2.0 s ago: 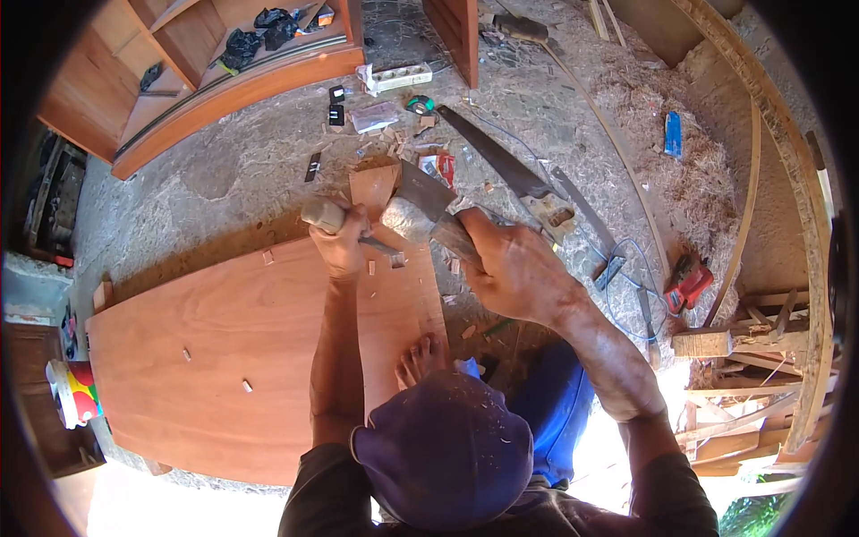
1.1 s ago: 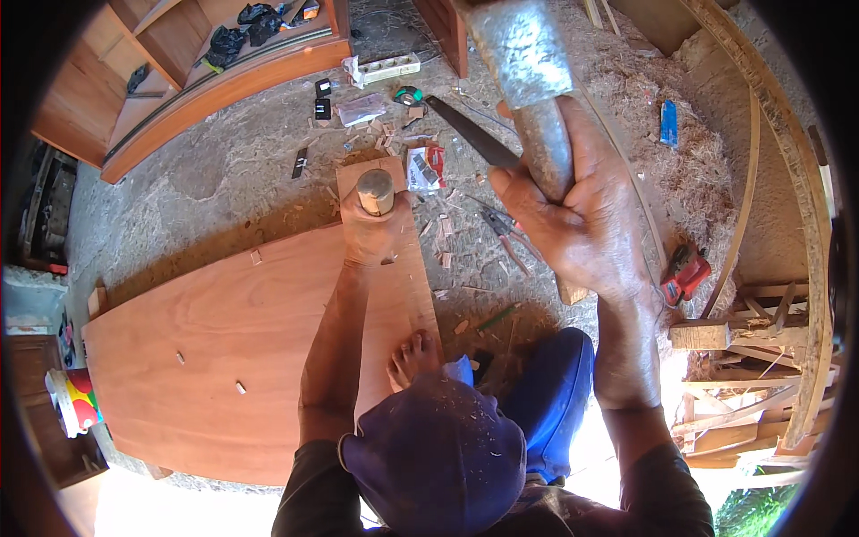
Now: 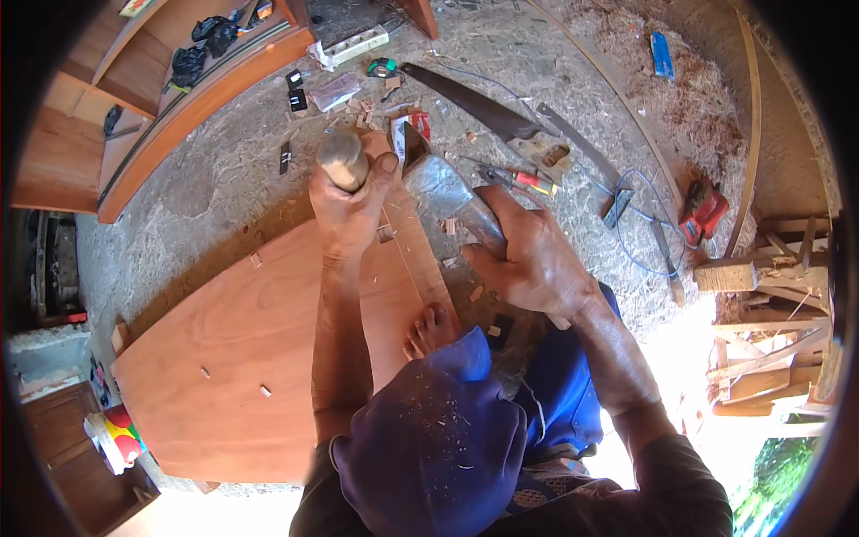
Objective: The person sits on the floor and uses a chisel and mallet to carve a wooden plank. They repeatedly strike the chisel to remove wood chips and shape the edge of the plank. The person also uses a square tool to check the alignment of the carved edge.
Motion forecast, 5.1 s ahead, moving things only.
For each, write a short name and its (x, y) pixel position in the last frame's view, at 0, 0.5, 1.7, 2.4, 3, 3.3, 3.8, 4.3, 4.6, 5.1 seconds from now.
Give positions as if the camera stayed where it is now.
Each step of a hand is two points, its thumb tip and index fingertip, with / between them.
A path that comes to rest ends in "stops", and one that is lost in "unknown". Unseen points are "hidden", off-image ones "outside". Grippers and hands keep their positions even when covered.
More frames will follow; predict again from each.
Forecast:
wooden-handled chisel: (350, 175) (337, 179) (330, 182) (320, 204) (410, 137) (456, 149) (476, 178) (467, 178) stops
wooden-handled metal hatchet (mallet): (476, 219) (519, 236) (448, 198) (331, 154) (522, 273) (529, 265) stops
left hand: (383, 156)/(361, 157) (364, 159)/(352, 165) (354, 166)/(345, 171) (347, 192)/(334, 182) (447, 135)/(431, 130) (479, 167)/(467, 150) (495, 195)/(485, 177) (482, 193)/(476, 174) stops
right hand: (478, 254)/(476, 204) (504, 267)/(509, 226) (466, 228)/(460, 185) (396, 202)/(396, 149) (502, 283)/(507, 273) (511, 272)/(514, 266) (516, 269)/(518, 258) stops

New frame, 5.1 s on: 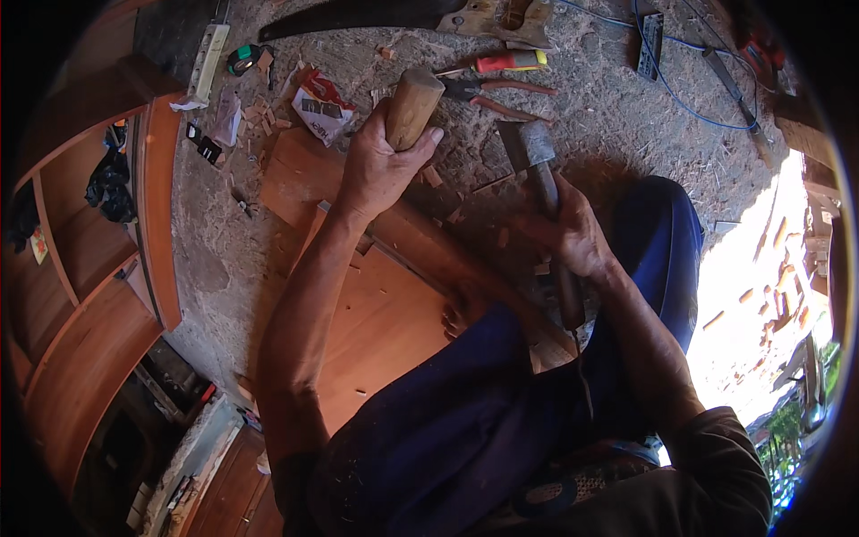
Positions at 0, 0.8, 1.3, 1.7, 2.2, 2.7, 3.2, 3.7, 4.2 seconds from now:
wooden-handled chisel: (405, 130) (398, 117) (392, 123) (405, 136) (413, 132) (405, 128) (367, 129) (381, 140) (390, 146)
wooden-handled metal hatchet (mallet): (546, 192) (549, 186) (550, 167) (492, 105) (554, 61) (573, 62) (537, 143) (537, 152) (503, 104)
left hand: (438, 135)/(416, 114) (431, 122)/(410, 108) (425, 127)/(403, 112) (436, 136)/(413, 118) (445, 139)/(422, 117) (439, 134)/(418, 117) (411, 129)/(394, 113) (418, 139)/(399, 124) (424, 144)/(402, 128)
right hand: (524, 216)/(526, 192) (525, 211)/(526, 187) (534, 198)/(538, 163) (511, 135)/(507, 106) (537, 105)/(535, 56) (535, 107)/(535, 62) (517, 178)/(515, 137) (516, 185)/(515, 144) (512, 139)/(488, 79)

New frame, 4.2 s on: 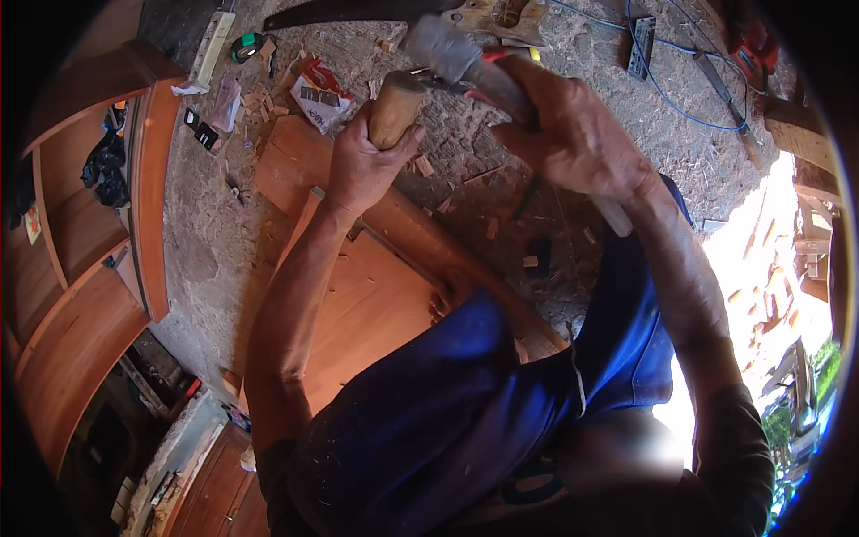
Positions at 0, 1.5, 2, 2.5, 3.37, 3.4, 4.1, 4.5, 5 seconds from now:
wooden-handled chisel: (388, 130) (315, 191) (228, 213) (257, 242) (293, 266) (301, 263) (271, 257) stops
wooden-handled metal hatchet (mallet): (499, 89) (513, 163) (507, 178) (502, 192) (276, 279) (289, 269) (295, 284) (290, 273) (183, 316)
left hand: (420, 130)/(401, 114) (355, 200)/(345, 186) (263, 187)/(253, 189) (271, 205)/(260, 221) (305, 220)/(287, 214) (308, 222)/(290, 214) (294, 223)/(274, 216) (300, 221)/(274, 214) (293, 224)/(279, 233)
right hand: (506, 122)/(486, 65) (504, 193)/(512, 170) (499, 203)/(501, 173) (491, 220)/(495, 200) (332, 275)/(281, 251) (341, 270)/(294, 243) (348, 299)/(285, 260) (337, 285)/(282, 247) (261, 316)/(185, 301)

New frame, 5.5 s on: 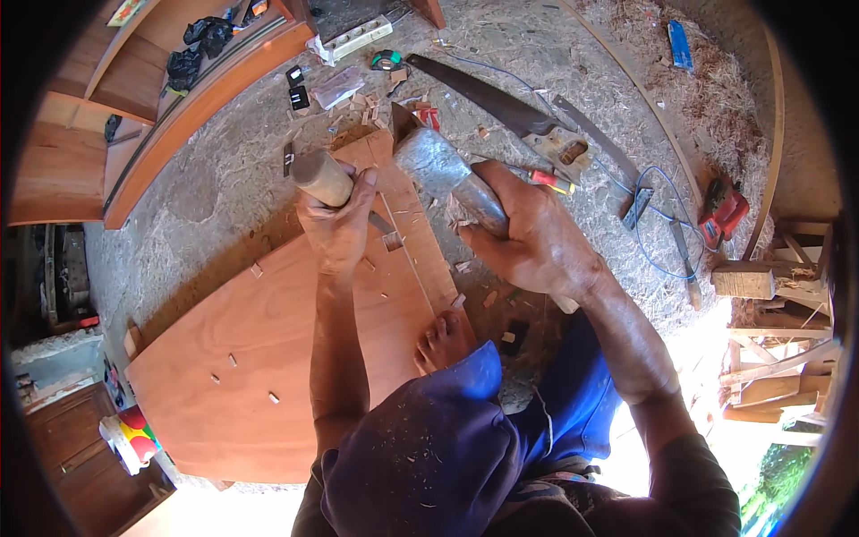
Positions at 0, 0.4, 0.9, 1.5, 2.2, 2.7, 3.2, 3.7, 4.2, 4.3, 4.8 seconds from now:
wooden-handled chisel: (331, 187) (333, 209) (355, 210) (342, 214) (327, 158) (334, 187) (354, 200) (337, 205) (334, 207) (347, 207) (346, 226)
wooden-handled metal hatchet (mallet): (476, 197) (481, 209) (373, 118) (429, 201) (467, 198) (479, 224) (465, 147) (441, 214) (465, 222) (459, 219) (392, 198)
left hand: (366, 171)/(350, 173) (366, 193)/(354, 203) (386, 196)/(372, 194) (378, 197)/(363, 200) (361, 150)/(321, 130) (366, 162)/(354, 181) (389, 185)/(369, 180) (364, 192)/(351, 189) (367, 188)/(355, 199) (373, 188)/(362, 199) (373, 196)/(359, 194)
right hand: (471, 234)/(470, 187) (472, 241)/(472, 199) (419, 184)/(398, 126) (455, 226)/(434, 181) (473, 236)/(468, 191) (483, 260)/(473, 215) (447, 192)/(438, 100) (463, 245)/(450, 198) (469, 253)/(464, 210) (471, 248)/(462, 207) (424, 220)/(401, 184)

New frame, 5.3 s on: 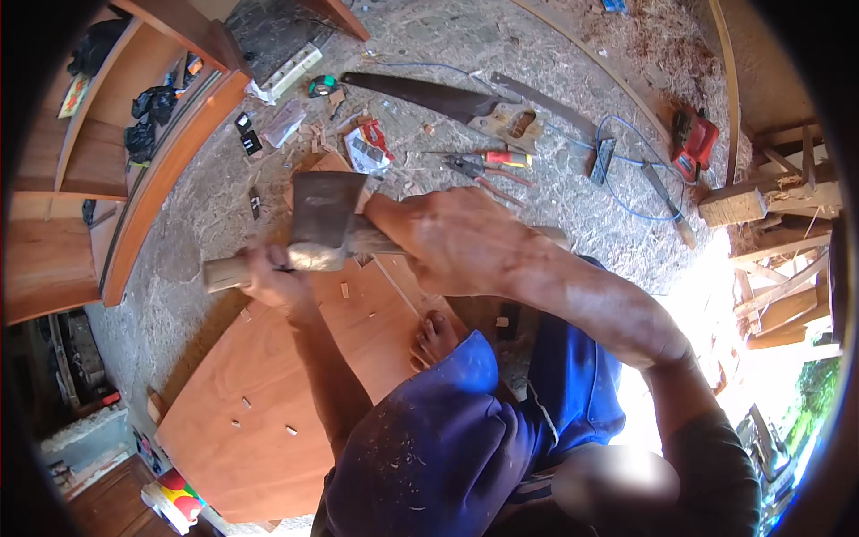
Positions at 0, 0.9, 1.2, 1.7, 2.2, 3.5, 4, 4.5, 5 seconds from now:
wooden-handled chisel: (255, 271) (451, 167) (438, 167) (437, 173) (452, 183) (447, 178) (437, 182) (426, 180) (435, 181)
wooden-handled metal hatchet (mallet): (372, 238) (510, 236) (502, 239) (501, 239) (502, 238) (559, 153) (499, 181) (514, 191) (514, 193)
left hand: (261, 252)/(256, 244) (475, 182)/(466, 170) (463, 181)/(452, 176) (462, 184)/(449, 183) (473, 194)/(463, 187) (469, 192)/(458, 183) (464, 194)/(457, 188) (450, 192)/(439, 189) (459, 191)/(451, 185)
right hand: (414, 251)/(391, 218) (491, 248)/(496, 243) (485, 251)/(490, 244) (483, 250)/(488, 242) (485, 248)/(489, 239) (529, 166)/(534, 140) (508, 203)/(513, 182) (501, 208)/(504, 183) (500, 209)/(503, 182)

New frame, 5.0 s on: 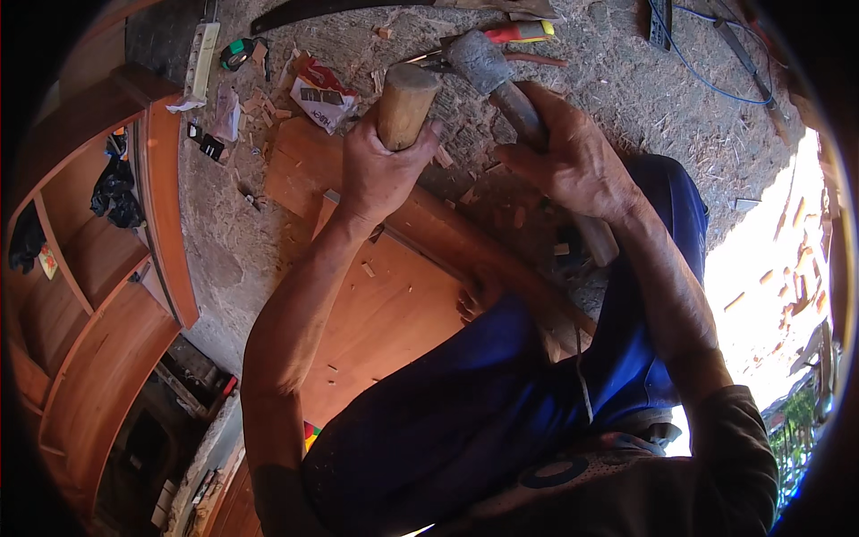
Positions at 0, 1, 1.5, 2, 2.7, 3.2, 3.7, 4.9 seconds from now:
wooden-handled chisel: (399, 129) (425, 118) (406, 125) (400, 122) (399, 109) (402, 115) (402, 124) (416, 131)
wooden-handled metal hatchet (mallet): (521, 113) (540, 76) (544, 101) (532, 108) (514, 70) (515, 77) (526, 104) (510, 113)
left hand: (440, 128)/(426, 121) (461, 128)/(445, 123) (447, 154)/(432, 145) (450, 129)/(434, 132) (433, 120)/(419, 113) (436, 124)/(425, 115) (439, 135)/(427, 131) (450, 135)/(435, 127)
right hand: (504, 150)/(498, 97) (541, 119)/(528, 69) (531, 146)/(529, 110) (518, 149)/(511, 108) (523, 109)/(502, 55) (514, 117)/(501, 55) (506, 145)/(500, 95) (511, 143)/(494, 92)

